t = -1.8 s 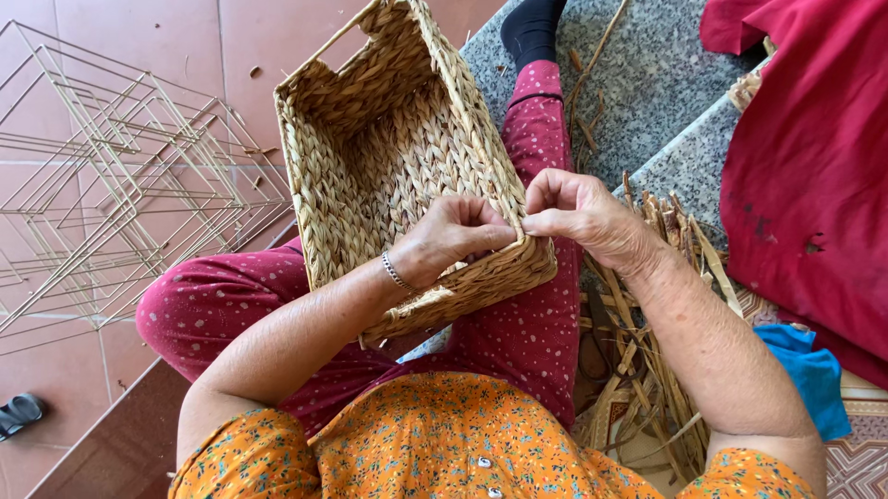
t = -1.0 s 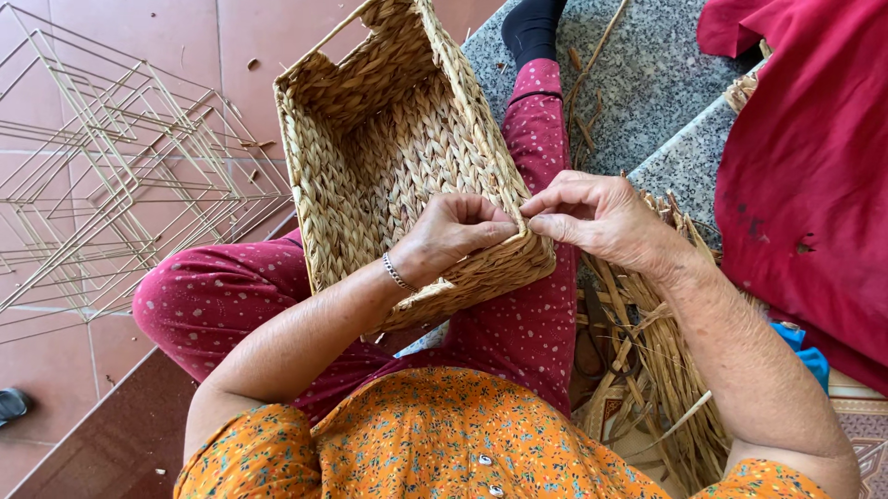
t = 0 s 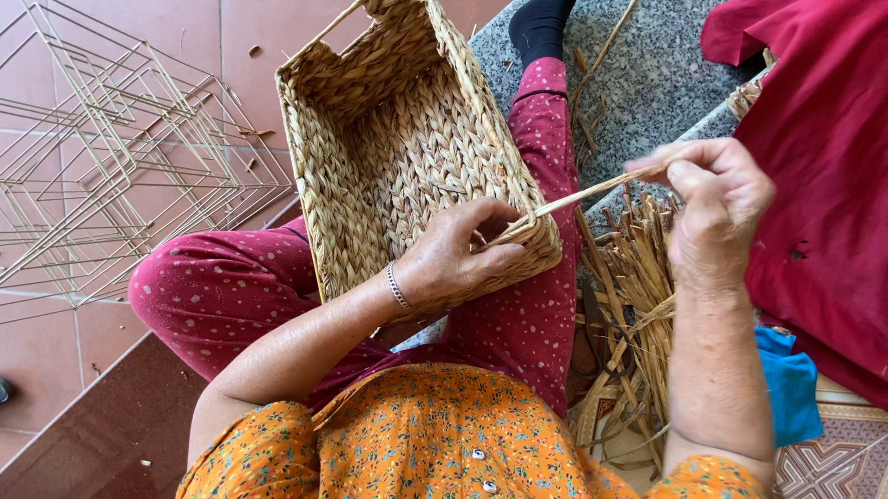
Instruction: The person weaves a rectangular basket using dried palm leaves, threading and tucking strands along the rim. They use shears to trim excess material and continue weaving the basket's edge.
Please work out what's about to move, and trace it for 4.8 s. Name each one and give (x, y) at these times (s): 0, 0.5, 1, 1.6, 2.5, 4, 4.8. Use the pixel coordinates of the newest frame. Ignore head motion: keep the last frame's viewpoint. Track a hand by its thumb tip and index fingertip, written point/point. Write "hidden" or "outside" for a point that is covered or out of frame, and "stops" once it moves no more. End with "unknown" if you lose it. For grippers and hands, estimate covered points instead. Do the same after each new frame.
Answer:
short dried leaf strand: (586, 193) (561, 212) (555, 216) (526, 225) (503, 226) (476, 236) (476, 213)
left hand: (516, 251)/(512, 224) (520, 247)/(514, 236) (490, 218)/(496, 224) (492, 233)/(507, 228) (496, 226)/(511, 219) (455, 235)/(458, 243) (470, 216)/(486, 214)
right hand: (684, 157)/(670, 159) (642, 125)/(629, 144) (569, 239)/(569, 233) (514, 240)/(526, 237) (523, 251)/(506, 230) (511, 234)/(526, 194) (498, 240)/(551, 179)

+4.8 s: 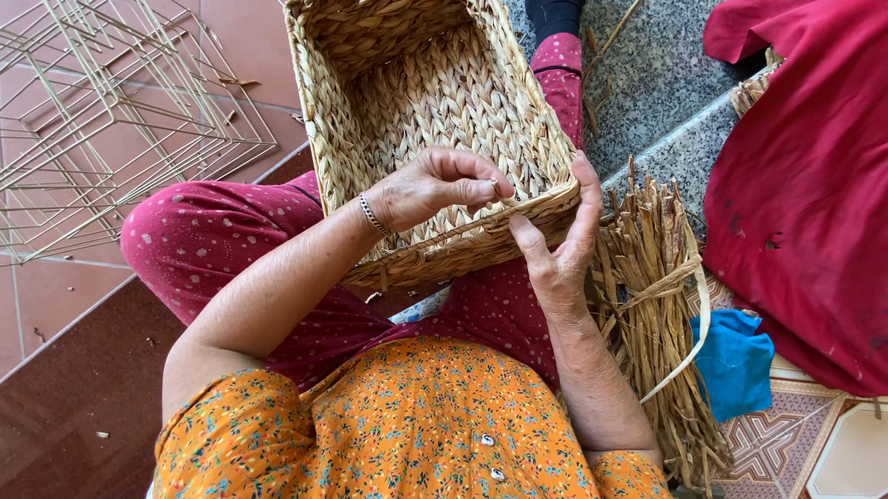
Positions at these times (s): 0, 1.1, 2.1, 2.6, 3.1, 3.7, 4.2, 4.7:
woven rectangular basket: (427, 128) (430, 130) (437, 133) (443, 125) (444, 129) (491, 148) (481, 135) (458, 130)
dark metal shears: hidden hidden hidden hidden hidden (608, 311) (598, 313) (599, 336)
short dried leaf strand: (497, 191) (505, 210) (515, 218) (507, 216) (494, 228) (509, 227) (495, 217) (489, 217)
left hand: (491, 194)/(506, 193) (510, 213)/(510, 210) (512, 208)/(511, 203) (500, 222)/(515, 186) (495, 225)/(519, 202) (498, 219)/(507, 210) (486, 205)/(481, 203) (483, 209)/(473, 209)
right hand: (517, 221)/(579, 163) (526, 224)/(582, 161) (517, 218)/(587, 161) (511, 211)/(527, 218) (492, 245)/(498, 240) (615, 343)/(625, 335) (598, 339)/(613, 324) (623, 371)/(578, 309)

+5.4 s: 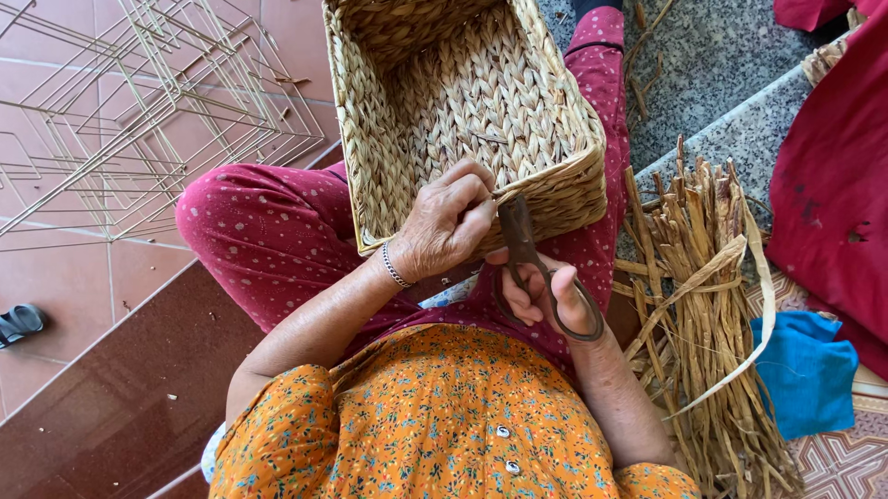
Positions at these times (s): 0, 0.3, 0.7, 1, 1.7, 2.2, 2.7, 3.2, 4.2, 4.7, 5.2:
woven rectangular basket: (461, 111) (459, 110) (461, 113) (447, 116) (432, 127) (433, 127) (435, 125) (443, 132) (494, 109) (495, 95) (496, 93)
dark metal shears: (530, 263) (524, 260) (542, 280) (668, 281) (646, 145) (650, 152) (622, 156) (639, 163) (534, 259) (532, 248) (518, 251)
left hand: (487, 202)/(477, 207) (489, 205)/(479, 209) (476, 189)/(478, 202) (498, 196)/(493, 182) (555, 127)/(554, 135) (566, 131)/(563, 143) (572, 136)/(568, 149) (562, 139)/(551, 142) (509, 203)/(489, 199) (515, 187)/(504, 188) (520, 184)/(498, 191)
right hand: (578, 273)/(490, 255) (558, 263)/(485, 257) (557, 294)/(515, 267) (705, 328)/(632, 250) (636, 190)/(654, 96) (612, 135)/(643, 177) (584, 133)/(633, 184) (610, 174)/(636, 175) (517, 285)/(544, 233) (510, 260)/(537, 214) (499, 264)/(522, 220)

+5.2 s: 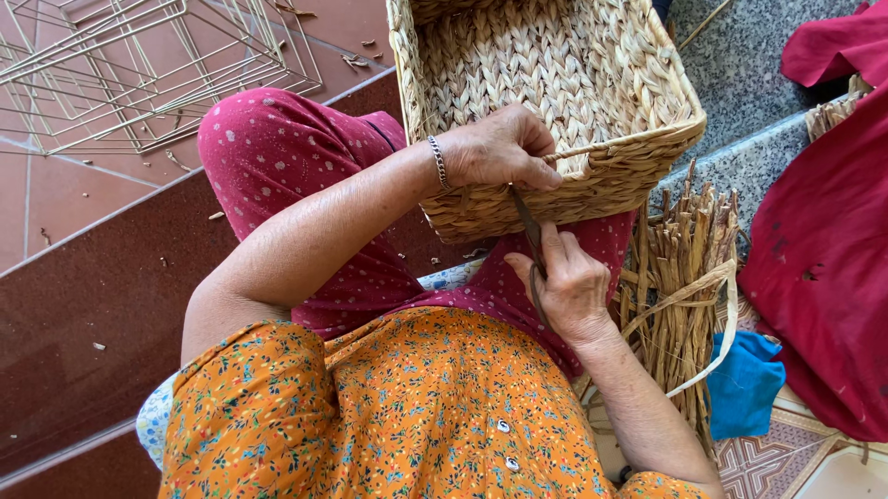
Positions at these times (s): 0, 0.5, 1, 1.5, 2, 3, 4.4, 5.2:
woven rectangular basket: (541, 83) (545, 83) (541, 77) (541, 91) (528, 98) (530, 103) outside outside
dark metal shears: (536, 249) (553, 265) (536, 247) (583, 284) (610, 354) (581, 371) stops
long pale dried leaf strand: (731, 316) (731, 316) (731, 316) (731, 316) (731, 316) (786, 339) (426, 223) (526, 225)
left hand: (554, 182)/(529, 184) (552, 176)/(544, 176) (547, 175)/(542, 176) (525, 153)/(526, 134) (510, 184)/(505, 172) (533, 238)/(542, 201) (328, 172)/(355, 159) (331, 147)/(341, 149)
right hand: (510, 259)/(544, 219) (527, 267)/(544, 236) (507, 253)/(548, 215) (559, 288)/(579, 258) (590, 351)/(610, 341) (719, 354)/(718, 360) (630, 264)/(633, 255) (750, 281)/(753, 280)

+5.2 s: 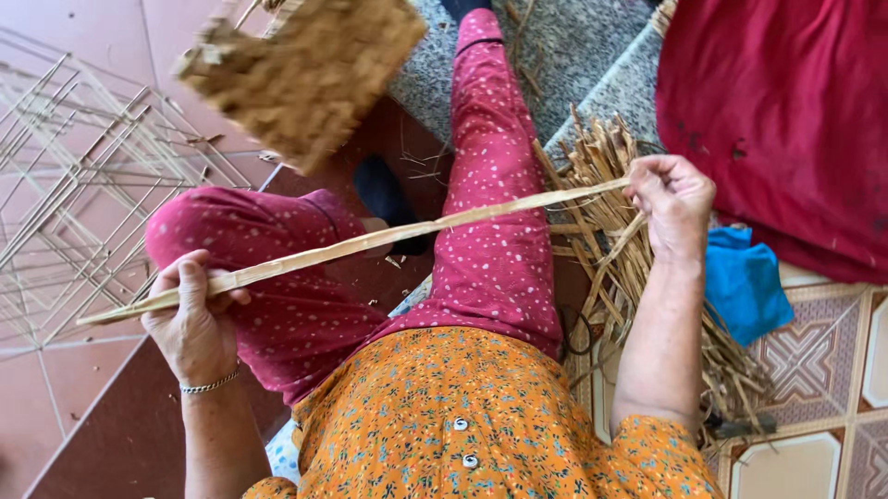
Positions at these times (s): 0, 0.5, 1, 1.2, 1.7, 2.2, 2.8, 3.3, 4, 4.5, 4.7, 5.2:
woven rectangular basket: (305, 69) (305, 69) (305, 69) (305, 69) outside (202, 36) (265, 62) (408, 89) (409, 117) (413, 117) (418, 110) (425, 105)
long pale dried leaf strand: (375, 240) (370, 234) (503, 122) (505, 125) (391, 59) (364, 49) (449, 49) (639, 143) (556, 230) (525, 261) (539, 257) (586, 249)
left hand: (187, 263)/(202, 259) (287, 271)/(304, 263) (210, 193)/(164, 141) outside (202, 115)/(135, 105) (126, 59)/(144, 60) (282, 143)/(271, 155) (438, 193)/(416, 183) (425, 233)/(373, 153) (395, 196)/(389, 196) (444, 235)/(431, 224) (416, 164)/(421, 167)
right hand: (641, 165)/(644, 162) (493, 236)/(450, 223) (532, 102)/(492, 123) (524, 109)/(506, 117) (409, 72)/(400, 71) (381, 91)/(374, 92) (467, 93)/(458, 90) (628, 175)/(621, 177) (595, 255)/(593, 244) (562, 244)/(566, 217) (489, 249)/(482, 216) (464, 171)/(468, 165)

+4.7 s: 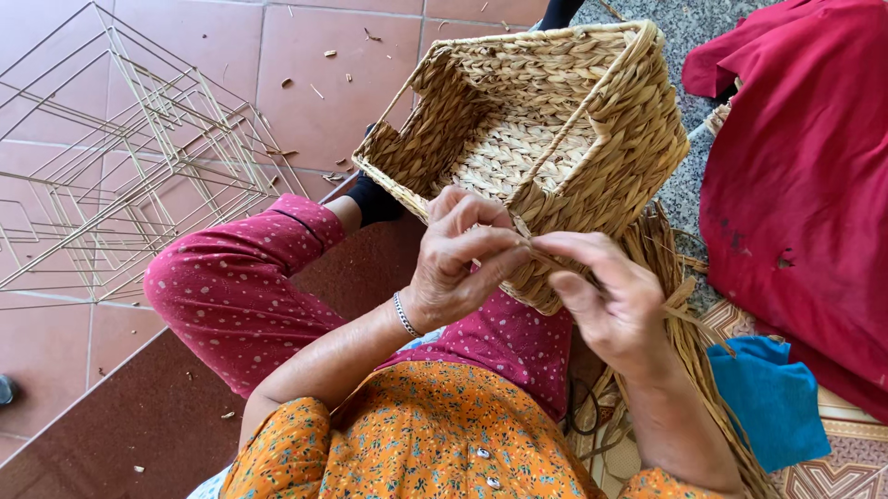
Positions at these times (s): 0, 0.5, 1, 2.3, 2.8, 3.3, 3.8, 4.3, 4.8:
woven rectangular basket: (527, 152) (525, 153) (528, 150) (520, 150) (522, 148) (517, 151) (507, 150) (507, 149) (515, 152)
long pale dried leaf strand: (610, 284) (650, 297) (649, 299) (629, 290) (635, 287) (585, 248) (531, 227) (519, 223) (541, 225)
left hand: (524, 256)/(516, 245) (506, 199)/(507, 204) (520, 261)/(516, 203) (505, 229)/(507, 216) (505, 231)/(512, 216) (498, 221)/(514, 210) (499, 217)/(512, 216) (470, 207)/(479, 210) (507, 233)/(503, 226)
right hand: (561, 276)/(559, 250) (547, 212)/(550, 209) (555, 209)/(558, 211) (524, 222)/(536, 214) (537, 246)/(521, 217) (532, 224)/(535, 212) (527, 230)/(526, 219) (527, 233)/(535, 219) (554, 242)/(568, 237)

